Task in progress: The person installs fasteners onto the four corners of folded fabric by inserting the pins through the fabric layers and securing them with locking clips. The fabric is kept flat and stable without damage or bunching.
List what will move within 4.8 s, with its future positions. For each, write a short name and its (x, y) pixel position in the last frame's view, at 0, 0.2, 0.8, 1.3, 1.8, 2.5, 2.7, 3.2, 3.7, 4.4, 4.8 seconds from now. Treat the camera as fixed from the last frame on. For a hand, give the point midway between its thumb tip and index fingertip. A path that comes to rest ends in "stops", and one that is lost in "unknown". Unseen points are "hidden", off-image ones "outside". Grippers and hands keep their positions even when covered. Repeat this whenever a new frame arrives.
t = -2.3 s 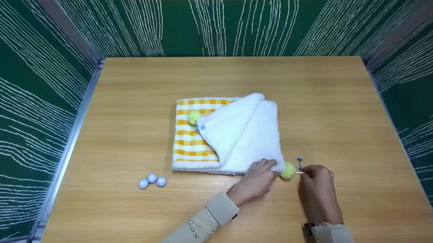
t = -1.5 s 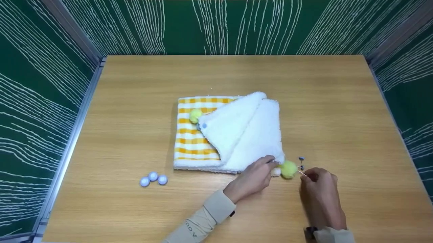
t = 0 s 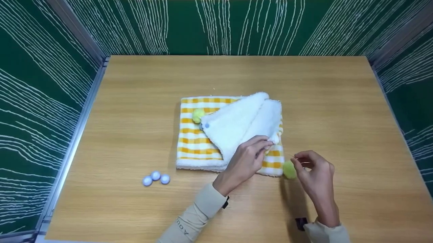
left hand: (279, 144) (277, 142) (278, 144) (280, 146) (280, 148) (282, 149) (280, 150) (272, 153) (252, 151) (227, 156) (209, 159)
right hand: (302, 156) (298, 153) (284, 150) (282, 149) (281, 149) (284, 148) (284, 148) (284, 149) stops

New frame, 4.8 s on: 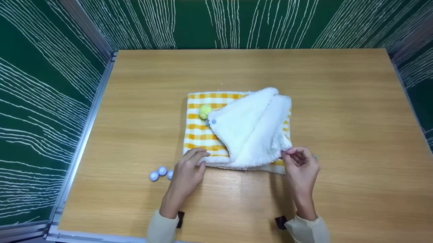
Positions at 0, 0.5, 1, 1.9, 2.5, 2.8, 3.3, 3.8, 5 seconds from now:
pale blue dome locking clip: (170, 175) (170, 175) (170, 175) (175, 177) (185, 177) (184, 175) (188, 172) (193, 168) (234, 154)
left hand: (216, 157) (200, 161) (185, 170) (185, 174) (196, 175) (196, 172) (200, 169) (205, 166) (246, 153)

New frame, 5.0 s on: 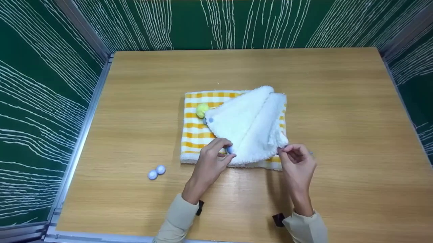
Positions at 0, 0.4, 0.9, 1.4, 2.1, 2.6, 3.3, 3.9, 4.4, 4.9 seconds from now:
pale blue dome locking clip: (230, 149) (241, 145) (256, 145) (263, 143) (266, 145) (270, 146) (268, 145) hidden hidden hidden
left hand: (243, 150) (255, 147) (268, 145) (275, 144) (279, 146) (283, 147) (282, 146) (264, 132) (249, 125) (234, 121)
right hand: (291, 149) (292, 149) (291, 149) (291, 149) (290, 150) (290, 150) (289, 149) (294, 147) (302, 150) (312, 153)

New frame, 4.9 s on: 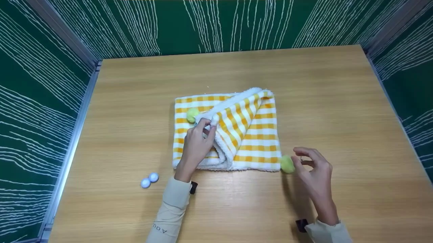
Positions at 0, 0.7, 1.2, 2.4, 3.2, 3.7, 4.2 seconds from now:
metal fastener pin with blue head: hidden (300, 161) (300, 161) hidden (297, 169) stops
left hand: (224, 124) (217, 128) (227, 129) (278, 172) (277, 167) (273, 172) (275, 167)
right hand: (303, 152) (311, 160) (312, 161) (307, 162) (305, 166) stops

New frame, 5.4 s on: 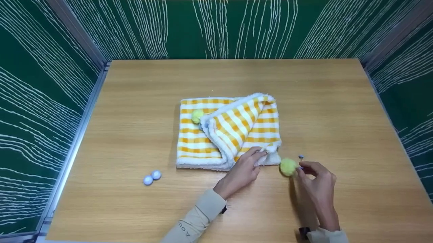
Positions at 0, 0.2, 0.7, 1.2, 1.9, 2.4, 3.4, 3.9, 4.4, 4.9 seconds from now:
metal fastener pin with blue head: (300, 167) (299, 167) (298, 162) (292, 156) (274, 149) (266, 146) (267, 145) hidden hidden hidden
left hand: (271, 157) (268, 156) (267, 150) (265, 143) (267, 140) (268, 140) (268, 139) (270, 141) stops
right hand: (308, 165) (307, 163) (306, 160) (300, 153) (283, 147) (274, 144) (276, 143) (273, 141) stops

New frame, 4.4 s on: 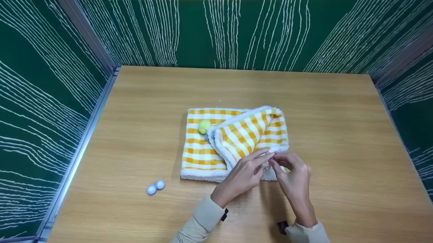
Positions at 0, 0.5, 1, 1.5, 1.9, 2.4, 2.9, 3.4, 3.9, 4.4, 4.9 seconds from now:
left hand: (277, 158) (278, 158) (280, 160) (283, 164) (281, 166) (269, 169) (255, 169) (237, 165) (227, 166) (219, 167) (207, 169)

